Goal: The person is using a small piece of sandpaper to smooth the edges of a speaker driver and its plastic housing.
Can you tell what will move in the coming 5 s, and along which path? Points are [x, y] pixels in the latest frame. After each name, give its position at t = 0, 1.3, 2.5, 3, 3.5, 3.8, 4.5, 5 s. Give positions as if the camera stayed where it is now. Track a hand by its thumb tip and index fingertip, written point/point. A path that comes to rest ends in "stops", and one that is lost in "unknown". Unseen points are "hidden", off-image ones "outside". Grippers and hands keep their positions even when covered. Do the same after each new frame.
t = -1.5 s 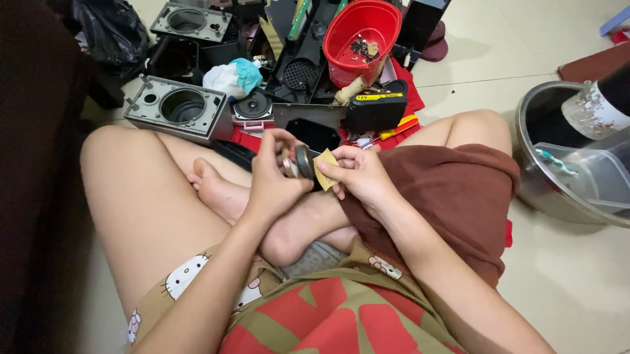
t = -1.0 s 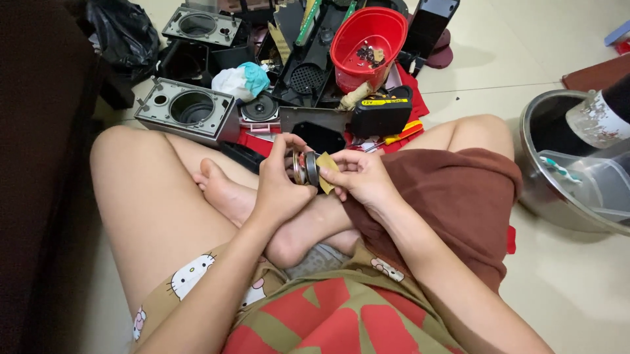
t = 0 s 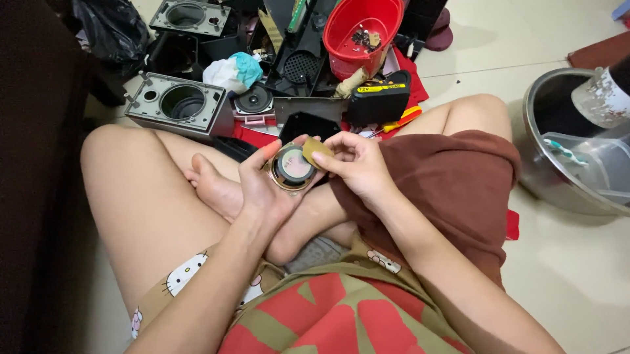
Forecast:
small round speaker driver: [293, 166] [307, 172] [309, 177] [307, 166] [298, 157] [302, 138] [319, 151] [319, 151]
small piece of sandpaper: [316, 151] [317, 150] [365, 106] [356, 127] [342, 141] [341, 140] [347, 135] [356, 125]
left hand: [275, 143]/[300, 133] [292, 127]/[326, 148] [302, 129]/[332, 157] [297, 126]/[326, 149] [285, 125]/[303, 134] [301, 117]/[295, 123] [229, 148]/[209, 139] [247, 148]/[217, 148]
right hand: [314, 157]/[319, 148] [333, 147]/[318, 142] [385, 106]/[383, 88] [372, 128]/[367, 121] [356, 142]/[352, 133] [357, 141]/[352, 133] [363, 132]/[361, 124] [369, 128]/[374, 117]

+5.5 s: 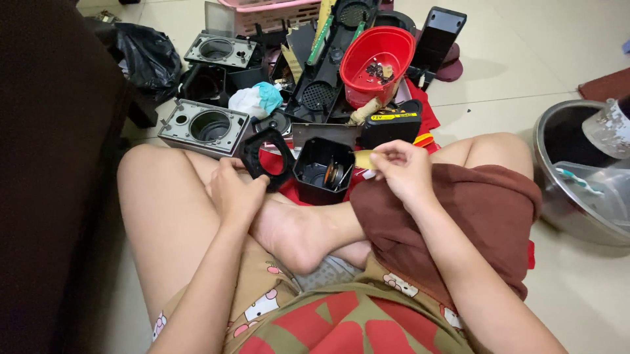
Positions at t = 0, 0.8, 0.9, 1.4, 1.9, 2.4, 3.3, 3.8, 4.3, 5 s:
small piece of sandpaper: [365, 159] [378, 145] [371, 155] [379, 145] [380, 147] stops
black square speaker frame: [268, 157] [237, 166] [236, 166] [243, 165] [271, 162] [307, 144] [315, 139] hidden hidden [320, 195]
left hand: [263, 179]/[243, 167] [197, 151]/[211, 161] [199, 149]/[211, 158] [198, 142]/[218, 151] [227, 137]/[244, 151] [299, 132]/[296, 137] [311, 141]/[303, 141] [329, 144]/[326, 143] [322, 139]/[316, 135] [307, 138]/[301, 137]
right hand: [372, 156]/[375, 151] [388, 150]/[388, 138] [381, 161]/[381, 150] [384, 151]/[396, 135] [382, 152]/[390, 137] stops

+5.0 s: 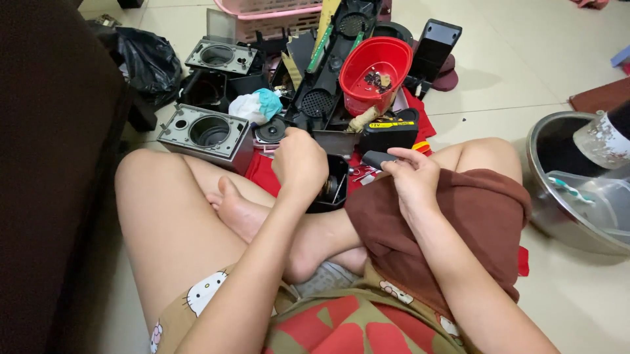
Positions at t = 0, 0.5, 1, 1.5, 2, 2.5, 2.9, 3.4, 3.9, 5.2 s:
small piece of sandpaper: [377, 158] [379, 159] [379, 160] [380, 160] [380, 160] [378, 160] [377, 160] [379, 159] [378, 160] [341, 180]
black square speaker frame: [317, 202] [334, 169] [338, 182] [338, 179] [339, 176] [337, 175] [324, 165] [320, 165] [318, 164] [314, 167]
left hand: [304, 145]/[298, 144] [309, 174]/[284, 138] [309, 148]/[308, 143] [300, 144]/[298, 143] [313, 145]/[310, 145] [324, 143]/[307, 137] [343, 156]/[314, 137] [343, 170]/[310, 138] [342, 170]/[310, 137] [344, 173]/[335, 166]
right hand: [379, 164]/[387, 149] [379, 165]/[389, 148] [381, 167]/[390, 150] [382, 167]/[392, 150] [381, 168]/[390, 151] [379, 167]/[388, 150] [379, 167]/[388, 150] [380, 166]/[389, 150] [379, 166]/[388, 150] [342, 193]/[342, 168]

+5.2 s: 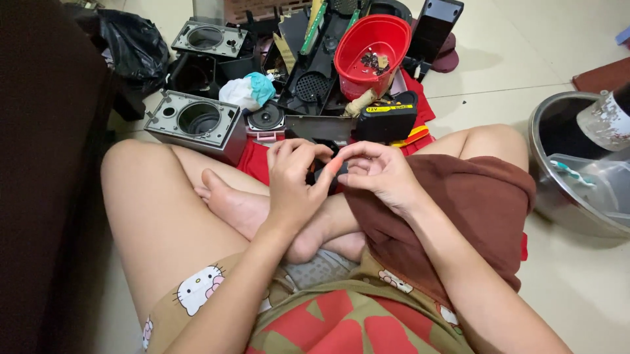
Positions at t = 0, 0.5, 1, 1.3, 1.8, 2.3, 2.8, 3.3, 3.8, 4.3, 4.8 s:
small piece of sandpaper: [338, 168] [242, 142] [259, 157] [258, 156] [271, 154] [276, 159] [280, 161] [279, 152] [276, 151] [275, 153] [276, 156]
open black plastic speaker housing: [317, 171] [317, 171] [306, 172] [321, 142] [469, 80] [454, 83] [436, 78] stops
black square speaker frame: [320, 154] [320, 154] [320, 154] [337, 123] [498, 51] [475, 62] [458, 59] stops
black desktop speaker with cable: [433, 30] [433, 30] [433, 30] [433, 30] [433, 30] [433, 30] [433, 30] [433, 30] [422, 30] [417, 44] outside
left hand: [341, 161]/[332, 154] [258, 129]/[258, 126] [252, 152]/[252, 156] [249, 151]/[248, 154] [263, 155]/[257, 154] [272, 162]/[261, 150] [277, 163]/[268, 154] [267, 147]/[270, 149] [265, 144]/[268, 148] [261, 147]/[267, 148] [259, 146]/[262, 152]
right hand: [339, 182]/[339, 156] [362, 153]/[364, 144] [331, 163]/[333, 162] [367, 144]/[358, 141] [498, 89]/[495, 94] [474, 89]/[478, 94] [441, 87]/[438, 97] [435, 75]/[432, 68] [417, 40]/[428, 7] [423, 45]/[433, 14] [441, 3]/outside

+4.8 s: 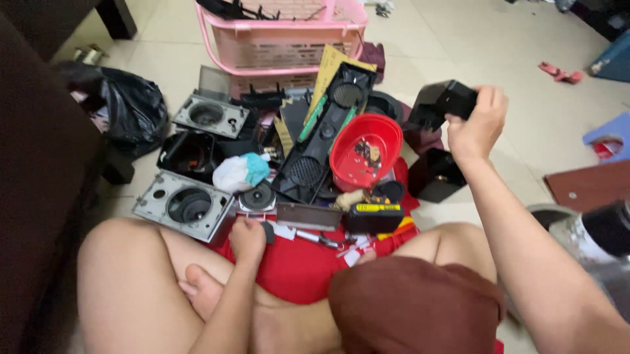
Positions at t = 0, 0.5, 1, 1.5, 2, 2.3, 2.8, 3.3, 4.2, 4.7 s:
small piece of sandpaper: [268, 232] [269, 232] [269, 231] [269, 235] [257, 238] stops
black desktop speaker with cable: [443, 106] [411, 236] [301, 277] [320, 254] [317, 253] [318, 254] [318, 254] [319, 260] stops
right hand: [449, 120]/[472, 95] [403, 269]/[429, 255] [294, 296]/[298, 265] [310, 272]/[328, 233] [304, 272]/[324, 234] [305, 272]/[325, 235] [302, 271]/[328, 232] [409, 221]/[410, 220] [403, 234]/[401, 232] [463, 190]/[460, 200]

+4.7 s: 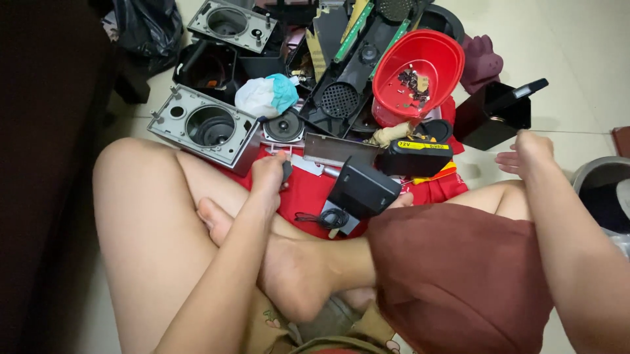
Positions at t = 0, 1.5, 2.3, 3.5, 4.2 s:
small piece of sandpaper: [286, 170] [290, 175] [285, 171] [273, 198] [264, 196]
open black plastic speaker housing: [491, 117] [497, 95] stops
black square speaker frame: [518, 96] [520, 75] stops
left hand: [281, 153]/[289, 159] [286, 157]/[293, 167] [279, 156]/[288, 166] [262, 169]/[276, 176] [254, 167]/[270, 175]
right hand: [521, 132]/[512, 145] [501, 114]/[499, 109] [510, 104]/[510, 116] [389, 245]/[415, 246] [343, 258]/[374, 262]

